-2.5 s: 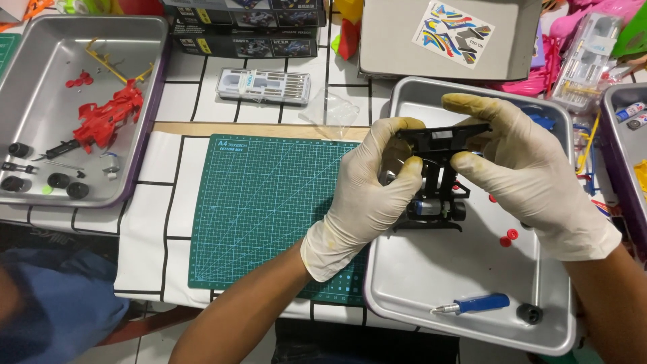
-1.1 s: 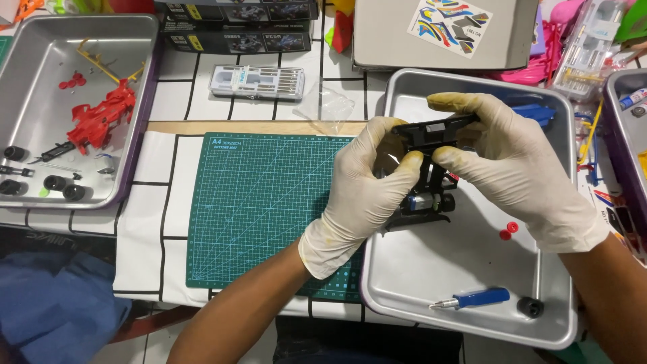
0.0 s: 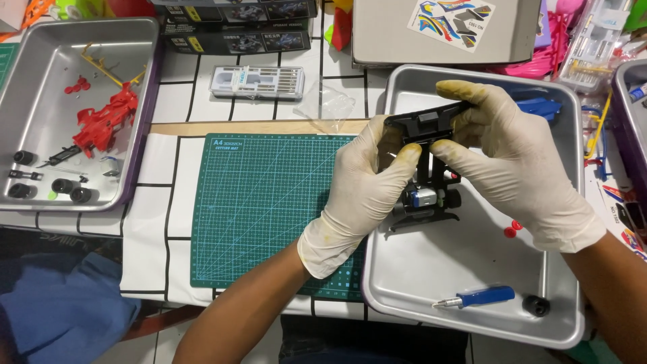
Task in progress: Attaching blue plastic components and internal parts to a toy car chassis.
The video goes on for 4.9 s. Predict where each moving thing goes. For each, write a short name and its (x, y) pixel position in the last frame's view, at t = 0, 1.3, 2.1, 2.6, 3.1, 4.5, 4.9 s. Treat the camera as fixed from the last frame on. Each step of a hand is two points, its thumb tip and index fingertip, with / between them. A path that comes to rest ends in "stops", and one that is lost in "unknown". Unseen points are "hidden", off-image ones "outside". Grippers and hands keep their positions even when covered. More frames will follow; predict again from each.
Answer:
black toy car chassis: (425, 168) (398, 139) (367, 114) (383, 132) (407, 151) (426, 176) (429, 174)
small black plastic cover: hidden hidden hidden hidden (505, 98) (427, 140) (430, 136)
left hand: (416, 148)/(417, 130) (376, 115)/(369, 115) (340, 93)/(334, 87) (360, 102)/(350, 106) (389, 122)/(383, 119) (406, 139)/(417, 146) (407, 137)/(419, 141)
right hand: (435, 150)/(441, 90) (456, 138)/(447, 130) (392, 201)/(370, 194) (414, 182)/(408, 180) (477, 110)/(485, 89) (430, 147)/(440, 143) (433, 146)/(441, 130)

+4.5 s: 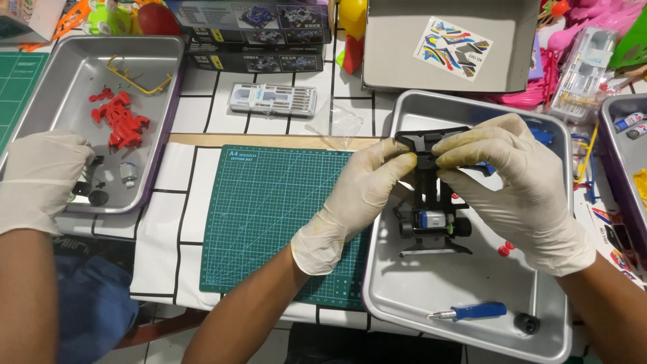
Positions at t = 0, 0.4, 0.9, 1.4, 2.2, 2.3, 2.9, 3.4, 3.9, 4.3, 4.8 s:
small black plastic cover: (433, 160) (436, 156) (441, 145) (440, 148) (436, 153) (434, 153) (428, 157) (437, 159) (438, 158) (441, 162) (443, 163)
left hand: (413, 158)/(422, 164) (414, 156)/(425, 160) (428, 174)/(435, 146) (428, 174)/(436, 145) (428, 173)/(436, 144) (428, 174)/(433, 144) (427, 166)/(426, 156) (423, 160)/(421, 147) (420, 159)/(418, 149) (426, 163)/(428, 156) (427, 161)/(433, 162)
right hand: (435, 166)/(445, 163) (438, 165)/(446, 151) (452, 156)/(460, 139) (447, 154)/(461, 149) (438, 153)/(442, 152) (439, 157)/(440, 153) (437, 162)/(434, 163) (443, 165)/(458, 144) (455, 159)/(458, 110) (456, 159)/(463, 120) (460, 161)/(470, 121)

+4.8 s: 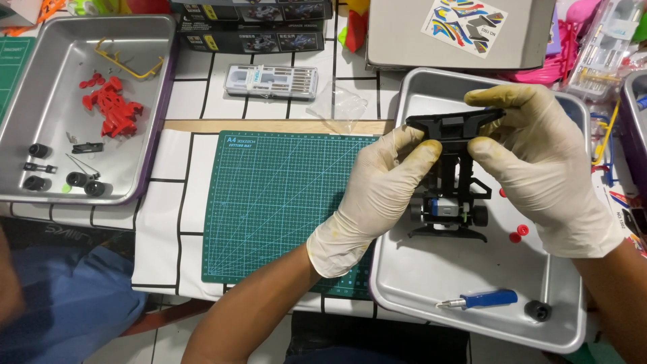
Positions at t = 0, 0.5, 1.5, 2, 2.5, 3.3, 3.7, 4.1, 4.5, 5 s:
black toy car chassis: (450, 177) (452, 176) (452, 169) (443, 173) (442, 172) (430, 160) (392, 116) (377, 103) (389, 117) (417, 144)
small black plastic cover: (454, 146) (456, 149) (455, 137) (449, 146) (447, 144) (427, 126) (379, 81) (361, 71) (375, 81) (413, 107)
left hand: (437, 144)/(443, 145) (440, 148)/(444, 151) (442, 149)/(445, 140) (434, 160)/(434, 143) (431, 159)/(424, 141) (417, 141)/(418, 127) (375, 101)/(368, 82) (362, 87)/(352, 69) (374, 96)/(367, 82) (399, 114)/(402, 110)
right hand: (472, 143)/(484, 100) (471, 143)/(487, 106) (461, 152)/(474, 89) (460, 159)/(465, 88) (456, 157)/(477, 77) (518, 109)/(506, 102) (472, 148)/(472, 151) (459, 159)/(456, 150) (497, 124)/(492, 109) outside/(639, 95)

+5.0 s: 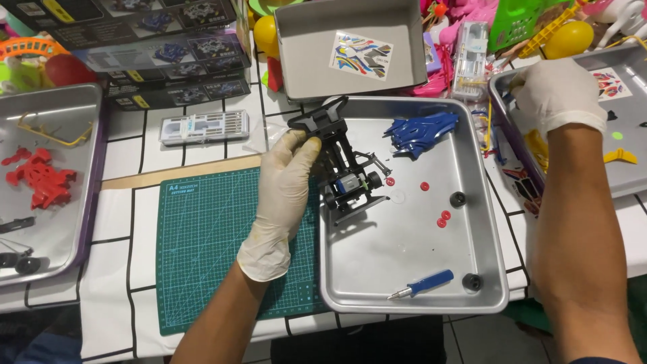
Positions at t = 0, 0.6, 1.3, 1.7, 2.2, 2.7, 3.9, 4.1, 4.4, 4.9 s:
black toy car chassis: (338, 162) (341, 162) (349, 164) stops
blue and white AA battery: hidden hidden (416, 113) (379, 143) (384, 152) (387, 154) (354, 155) stops
small black plastic cover: (327, 131) (332, 132) (338, 137) (340, 136) (342, 138) (346, 138) (341, 137) stops
left hand: (315, 139)/(319, 135) (323, 144)/(324, 132) (327, 149)/(331, 133) (330, 149)/(332, 138) (331, 149)/(334, 133) (334, 150)/(338, 138) (336, 150)/(333, 134) (330, 149)/(327, 128) (328, 148)/(327, 128) (340, 151)/(330, 133)
right hand: (521, 93)/(508, 93) (537, 95)/(529, 96) (419, 131)/(423, 105) (379, 154)/(368, 133) (388, 157)/(393, 122) (387, 155)/(387, 128) (364, 164)/(358, 158) (373, 157)/(356, 161) (365, 171)/(357, 166) (364, 170)/(356, 155)

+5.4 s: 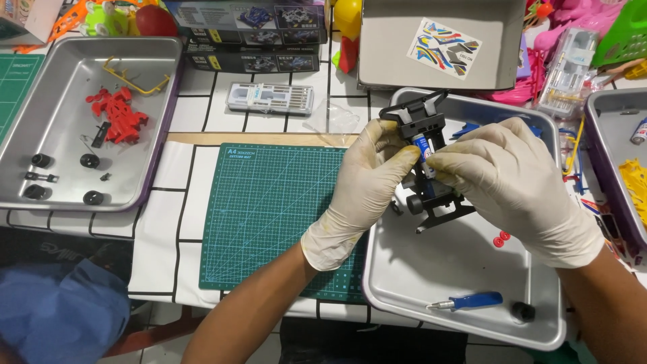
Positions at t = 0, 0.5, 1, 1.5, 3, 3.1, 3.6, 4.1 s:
blue and white AA battery: (426, 157) (432, 150) (460, 154) (457, 158) (433, 168) (433, 168) (453, 152) (449, 154)
left hand: (417, 148)/(411, 128) (410, 144)/(408, 124) (407, 148)/(404, 128) (409, 149)/(406, 130) (406, 147)/(402, 129) (404, 146)/(402, 129) (410, 149)/(408, 126) (417, 155)/(409, 124)
right hand: (438, 167)/(434, 153) (458, 159)/(437, 164) (474, 161)/(489, 134) (472, 164)/(482, 139) (450, 172)/(434, 156) (450, 172)/(434, 158) (458, 159)/(473, 162) (460, 159)/(444, 128)

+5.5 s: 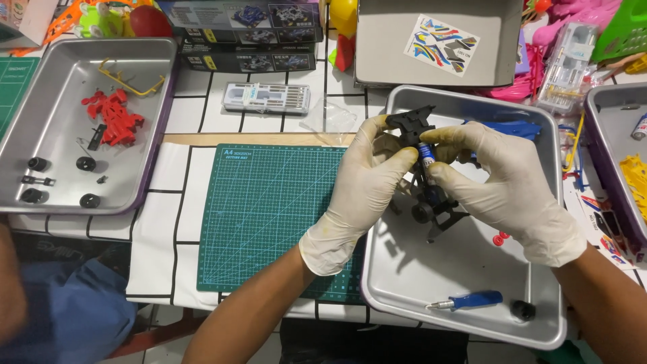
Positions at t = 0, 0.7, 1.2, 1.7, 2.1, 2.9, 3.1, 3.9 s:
black toy car chassis: (427, 172) (437, 181) (440, 185) (441, 183) (440, 183) (442, 164) (435, 159) (434, 158)
blue and white AA battery: (428, 159) (433, 171) (439, 175) (440, 175) (439, 177) (439, 163) (433, 160) (433, 162)
left hand: (414, 151)/(406, 122) (416, 155)/(417, 121) (423, 158)/(421, 119) (423, 159)/(421, 115) (424, 160)/(422, 117) (420, 156)/(412, 105) (415, 154)/(406, 103) (414, 153)/(404, 101)
right hand: (427, 166)/(427, 137) (439, 156)/(429, 144) (442, 156)/(431, 149) (444, 156)/(437, 150) (437, 162)/(435, 153) (466, 159)/(477, 88) (450, 170)/(443, 105) (445, 179)/(438, 128)

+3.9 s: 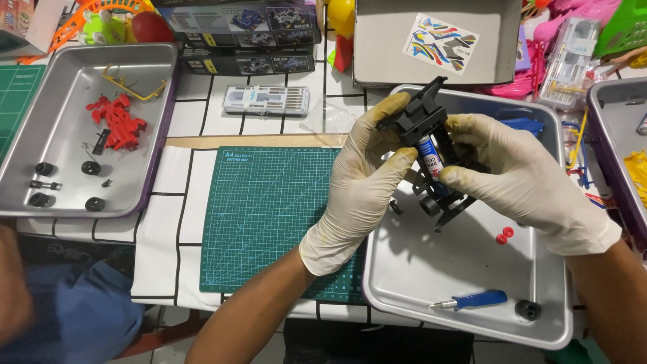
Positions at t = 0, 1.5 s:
left hand: (412, 152)/(401, 101) (427, 164)/(423, 127)
right hand: (445, 178)/(437, 127) (435, 180)/(431, 144)

